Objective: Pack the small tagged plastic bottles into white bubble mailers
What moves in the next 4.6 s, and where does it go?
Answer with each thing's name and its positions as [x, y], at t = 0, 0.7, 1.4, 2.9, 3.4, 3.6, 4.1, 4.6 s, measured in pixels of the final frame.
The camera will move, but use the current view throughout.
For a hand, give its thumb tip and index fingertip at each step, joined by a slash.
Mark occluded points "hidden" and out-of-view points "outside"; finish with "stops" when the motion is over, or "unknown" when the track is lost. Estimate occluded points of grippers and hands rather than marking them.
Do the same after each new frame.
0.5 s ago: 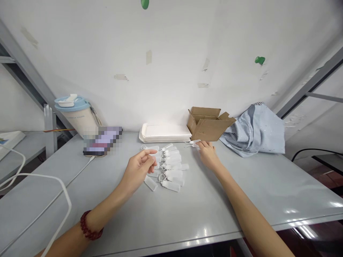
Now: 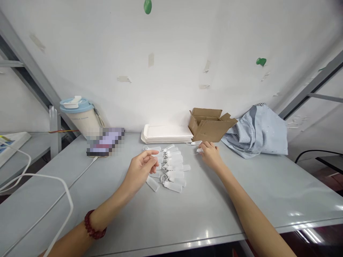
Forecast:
small plastic bottle with keyring: [201, 150] [198, 153] [179, 165] [175, 164] [174, 164] [175, 166] [173, 164] [174, 167]
left hand: [158, 157]/[159, 154] [159, 155]/[161, 156] [165, 161]/[165, 165] [167, 164]/[169, 168] [167, 164]/[168, 168] [167, 165]/[169, 170] [167, 166]/[170, 165] [170, 166]/[169, 175]
right hand: [204, 152]/[199, 149] [193, 152]/[189, 147] [180, 169]/[172, 163] [180, 170]/[172, 162] [179, 171]/[171, 164] stops

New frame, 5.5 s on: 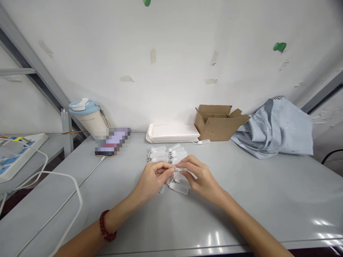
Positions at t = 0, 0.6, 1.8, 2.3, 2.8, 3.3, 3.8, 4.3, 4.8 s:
small plastic bottle with keyring: [181, 169] [180, 157] stops
small plastic bottle with keyring: [204, 142] [204, 142] [204, 142] [204, 143] [204, 143] [206, 153] [215, 167] [200, 160] [190, 164]
left hand: [176, 169]/[175, 175] [167, 160]/[168, 163] [163, 157]/[165, 163] [162, 157]/[165, 164] [163, 158]/[165, 164] [163, 159]/[166, 166] [164, 160]/[167, 166] [170, 166]/[173, 169] [174, 168]/[177, 180]
right hand: [183, 171]/[174, 168] [188, 161]/[181, 154] [191, 159]/[188, 159] [206, 150]/[199, 143] [207, 149]/[201, 141] [209, 147]/[206, 149] [215, 170]/[211, 164] [200, 163]/[199, 162] [190, 167]/[187, 164]

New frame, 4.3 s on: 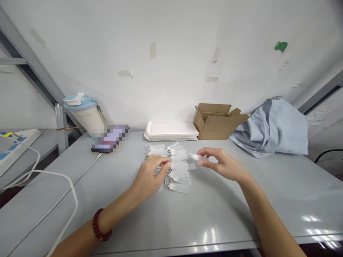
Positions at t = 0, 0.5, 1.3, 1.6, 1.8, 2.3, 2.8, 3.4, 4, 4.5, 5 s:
small plastic bottle with keyring: [200, 158] [190, 162] [188, 163] [187, 164] [186, 164] [183, 167] [184, 163] [182, 165] [191, 152] [178, 145] [177, 148]
left hand: [169, 164]/[173, 167] [173, 166]/[176, 178] [172, 162]/[173, 174] [172, 162]/[173, 173] [172, 163]/[173, 174] [171, 165]/[172, 175] [169, 160]/[172, 171] [169, 164]/[170, 173] [149, 143]/[150, 149] [150, 145]/[151, 151] [151, 146]/[153, 151]
right hand: [200, 161]/[198, 161] [189, 166]/[187, 162] [188, 167]/[184, 160] [188, 167]/[184, 161] [188, 167]/[184, 161] [188, 168]/[181, 164] [189, 167]/[182, 162] [188, 169]/[181, 163] [192, 155]/[188, 148] [184, 146]/[178, 143] [186, 132]/[183, 133]

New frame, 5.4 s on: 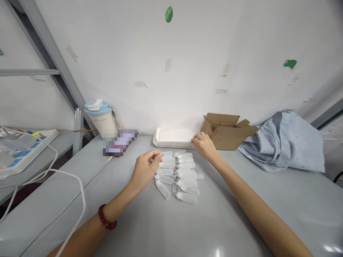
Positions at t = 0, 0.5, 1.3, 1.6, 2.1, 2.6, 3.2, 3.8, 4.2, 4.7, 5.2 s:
white bubble mailer: [178, 136] [178, 135] [179, 144] [187, 144] [210, 164] [217, 159] [213, 162] [210, 166] [209, 168] [210, 166] [215, 161]
small plastic bottle with keyring: [163, 189] [163, 189] [163, 189] [163, 189] [163, 189] [164, 191] [168, 169] [175, 163] [179, 163] hidden hidden
left hand: [162, 154]/[163, 159] [163, 154]/[163, 160] [154, 143]/[155, 151] [162, 155]/[164, 153] [178, 165]/[181, 169] [159, 192]/[163, 193] [167, 171]/[169, 168] [173, 168]/[178, 156] [172, 167]/[180, 164] [168, 163]/[172, 160] [162, 182]/[165, 183]
right hand: [193, 140]/[192, 143] [195, 139]/[194, 142] [203, 151]/[197, 152] [200, 160]/[199, 154] [196, 175]/[196, 147] [201, 168]/[201, 144] [201, 166]/[197, 150] [196, 171]/[194, 153] [195, 173]/[193, 156] [196, 168]/[196, 153] [202, 162]/[201, 148]

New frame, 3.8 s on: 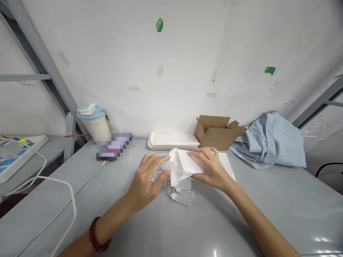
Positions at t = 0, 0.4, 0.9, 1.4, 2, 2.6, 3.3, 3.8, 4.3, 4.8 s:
white bubble mailer: [202, 166] [200, 169] [202, 166] [207, 161] [207, 162] [203, 163] [202, 165] [198, 167] [195, 172] [194, 171]
small plastic bottle with keyring: [160, 174] [160, 174] [160, 174] [160, 174] [158, 175] [160, 164] [170, 164] hidden hidden hidden
left hand: [167, 170]/[172, 158] [166, 169]/[174, 166] [162, 165]/[166, 162] [157, 185]/[160, 186] [153, 186]/[156, 187] [161, 164]/[161, 162] [166, 168]/[174, 160] [167, 161]/[164, 154] [174, 174]/[172, 174] [169, 167]/[168, 173]
right hand: [190, 172]/[188, 155] [189, 174]/[186, 157] [190, 169]/[189, 154] [195, 163]/[194, 149] [194, 163]/[193, 150] [191, 167]/[191, 152] [191, 168]/[190, 153] [187, 172]/[186, 158] [186, 177]/[182, 164] [192, 171]/[180, 159]

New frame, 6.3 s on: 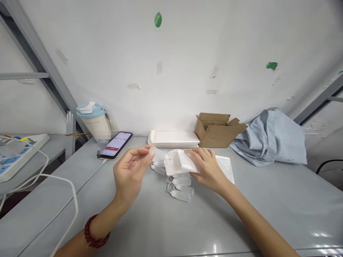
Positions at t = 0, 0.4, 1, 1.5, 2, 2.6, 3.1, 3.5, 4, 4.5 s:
white bubble mailer: [199, 166] [201, 166] [199, 167] [196, 168] [198, 170] [189, 159] [197, 157] [190, 160] [187, 166] [228, 163]
small plastic bottle with keyring: [157, 153] [170, 161] hidden hidden hidden hidden hidden hidden hidden hidden
left hand: [152, 155]/[148, 153] [165, 166]/[165, 165] [167, 166]/[170, 164] [168, 168]/[179, 166] [176, 172]/[181, 165] [173, 168]/[172, 154] [173, 174]/[174, 154] [173, 175]/[181, 160] [168, 171]/[181, 165] [174, 172]/[179, 163]
right hand: [194, 167]/[185, 153] [194, 168]/[187, 152] [192, 170]/[185, 154] [191, 170]/[184, 155] [191, 171]/[182, 159] [195, 166]/[183, 156] [194, 164]/[182, 159] [190, 167]/[180, 164] [191, 172]/[186, 165] [214, 154]/[204, 156]

